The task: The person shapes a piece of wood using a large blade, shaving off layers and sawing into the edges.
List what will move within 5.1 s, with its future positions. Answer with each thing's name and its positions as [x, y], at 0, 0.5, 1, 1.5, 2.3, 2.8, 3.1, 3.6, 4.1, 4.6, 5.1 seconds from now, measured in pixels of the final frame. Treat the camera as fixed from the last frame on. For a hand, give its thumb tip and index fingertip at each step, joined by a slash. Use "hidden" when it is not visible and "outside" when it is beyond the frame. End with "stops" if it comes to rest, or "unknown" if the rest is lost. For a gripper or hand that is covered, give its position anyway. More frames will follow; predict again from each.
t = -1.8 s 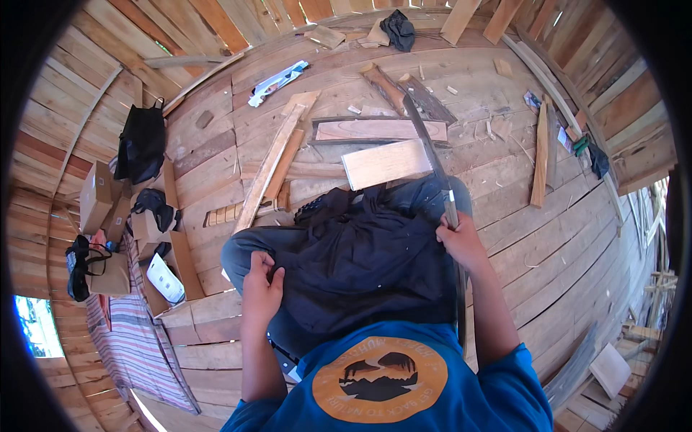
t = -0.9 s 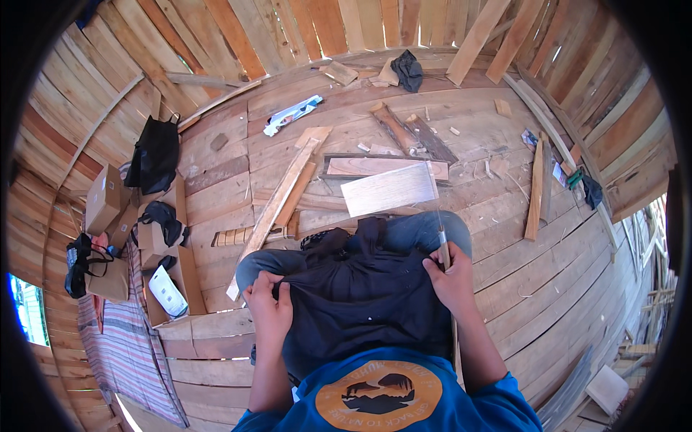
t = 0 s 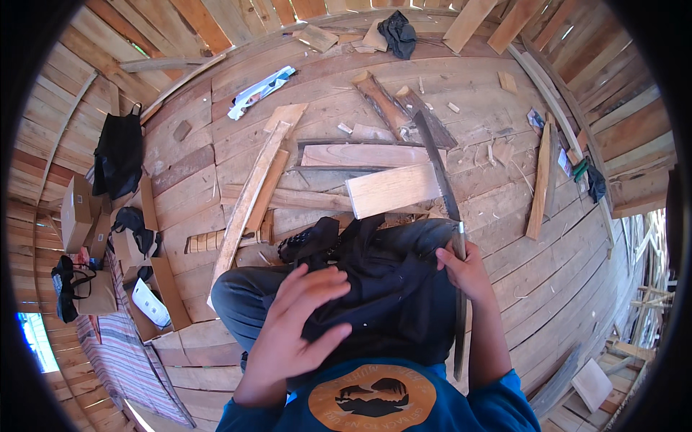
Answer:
hand saw with long handle: [448, 192] [462, 195] [465, 191] [462, 189] [467, 187] [467, 189] [461, 190] [442, 153] [421, 162] [420, 163] [421, 157]
short pale wood board: [394, 189] [409, 183] [421, 179] [416, 184] [434, 185] [429, 187] [414, 192] [404, 155] [397, 160] stops
black cloth with straps: [376, 286] [376, 286] [376, 286] [349, 291] [358, 290] stops
right hand: [438, 251]/[451, 261] [453, 243]/[458, 250] [459, 240]/[461, 245] [455, 241]/[462, 249] [461, 238]/[467, 248] [468, 230]/[468, 252] [479, 223]/[466, 251] [458, 177]/[456, 196] [437, 185]/[438, 202] [436, 188]/[437, 205] [442, 182]/[440, 203]

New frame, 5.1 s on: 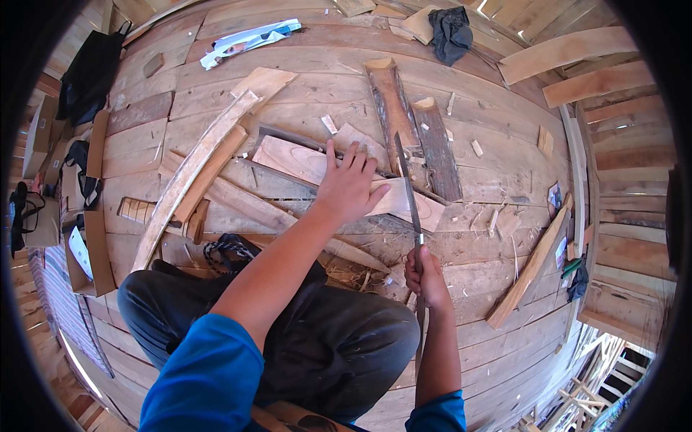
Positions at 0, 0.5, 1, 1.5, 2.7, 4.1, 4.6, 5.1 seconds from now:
hand saw with long handle: [411, 200] [409, 199] [410, 204] [414, 205] [411, 187] [413, 175] [418, 191] [415, 178]
short pale wood board: [384, 195] [384, 196] [382, 194] [383, 187] [384, 190] [386, 176] stops
left hand: [384, 185]/[369, 161] [385, 186]/[370, 162] [388, 199]/[374, 163] [380, 208]/[376, 165] [385, 208]/[380, 171] [387, 195]/[376, 160] stops
right hand: [423, 244]/[410, 265] [418, 244]/[408, 270] [416, 248]/[406, 268] [424, 247]/[414, 271] [421, 227]/[415, 253] [423, 216]/[419, 242] [431, 227]/[426, 254] [427, 216]/[423, 244]

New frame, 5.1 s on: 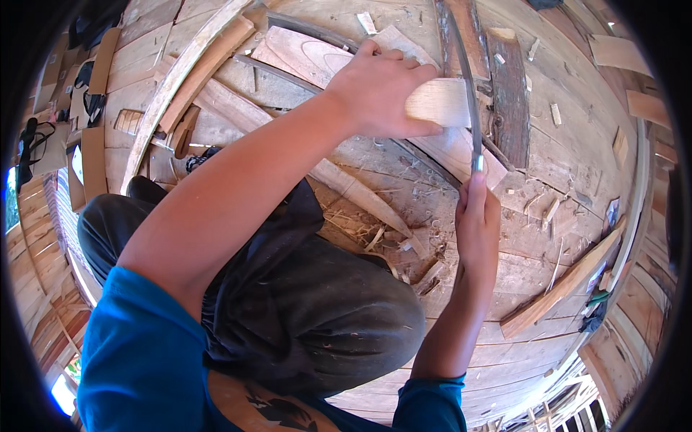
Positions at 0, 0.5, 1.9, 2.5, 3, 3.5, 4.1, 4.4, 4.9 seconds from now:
hand saw with long handle: [475, 117] [473, 111] [477, 146] [483, 163] [486, 154] [480, 125] [481, 101] [484, 114] [484, 124]
short pale wood board: [435, 103] [433, 100] [434, 107] [437, 102] [439, 94] [440, 101] [445, 98] [445, 111] [445, 114]
right hand: [480, 175]/[463, 211] [482, 172]/[465, 209] [486, 202]/[467, 235] [488, 217]/[470, 250] [489, 204]/[472, 237] [486, 178]/[467, 212] [489, 161]/[475, 198] [489, 169]/[469, 205] [487, 175]/[467, 212]

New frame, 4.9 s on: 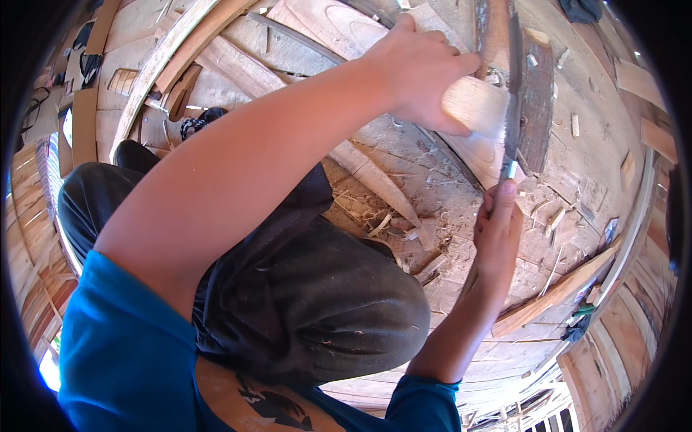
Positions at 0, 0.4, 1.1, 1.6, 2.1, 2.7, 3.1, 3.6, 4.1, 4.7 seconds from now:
hand saw with long handle: [514, 124] [514, 128] [503, 330] [542, 385] [484, 379] [416, 380] [386, 401] [415, 250] [509, 141] [509, 134]
short pale wood board: [474, 106] [478, 98] [493, 94] [229, 296] [142, 353] [133, 347] [137, 358] [295, 226] [465, 106] [462, 98]
left hand: [454, 127]/[456, 69] [462, 123]/[446, 65] [468, 131]/[461, 50] [214, 318]/[173, 224] [142, 352]/[120, 280] [136, 365]/[117, 293] [138, 370]/[122, 311] [251, 222]/[270, 205] [426, 108]/[454, 103] [426, 97]/[447, 85]
right hand: [510, 177]/[483, 211] [503, 192]/[473, 216] [460, 380]/[441, 365] [378, 403]/[414, 395] [310, 416]/[346, 426] [304, 423]/outside outside [374, 380]/[406, 386] [482, 233]/[494, 235] [490, 216]/[499, 211]

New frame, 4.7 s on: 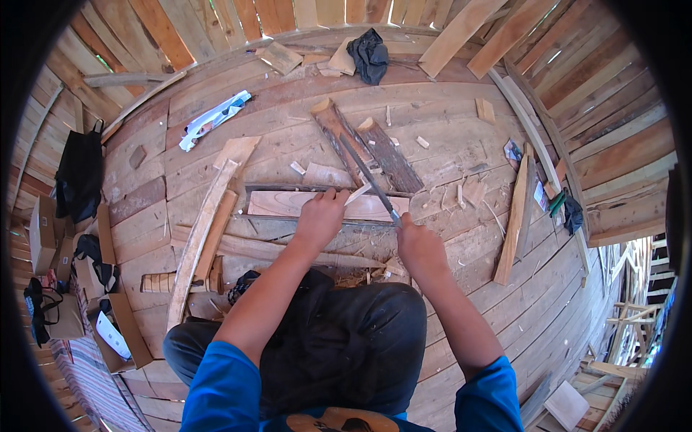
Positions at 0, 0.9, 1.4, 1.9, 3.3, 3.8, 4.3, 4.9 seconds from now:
short pale wood board: [353, 197] [353, 192] [351, 196] [349, 198] [358, 196] [358, 204] [348, 203] [356, 228]
left hand: [339, 209]/[343, 197] [343, 208]/[342, 195] [340, 211]/[341, 195] [339, 215]/[334, 198] [347, 207]/[345, 197] [348, 219]/[345, 208] [280, 251]/[258, 213] [244, 276]/[226, 254]

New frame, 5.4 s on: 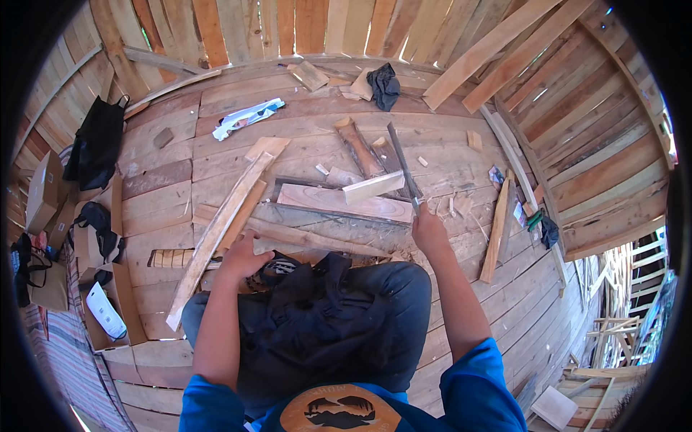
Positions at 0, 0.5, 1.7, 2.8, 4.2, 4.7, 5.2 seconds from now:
hand saw with long handle: [407, 175] [408, 208] [397, 198] [405, 200] [419, 214] [407, 219] [409, 217]
short pale wood board: [374, 187] [380, 220] [368, 204] [373, 217] [373, 234] [371, 257] [374, 253]
left hand: [271, 255]/[255, 237] [266, 261]/[250, 246] [354, 216]/[354, 211] [285, 251]/[276, 220] [369, 262]/[355, 236] [366, 293]/[355, 264] [371, 281]/[360, 263]
right hand: [415, 218]/[422, 210] [413, 247]/[419, 242] [413, 237]/[418, 232] [418, 239]/[420, 236] [426, 268]/[433, 264] [423, 275]/[432, 270] [432, 274]/[441, 271]

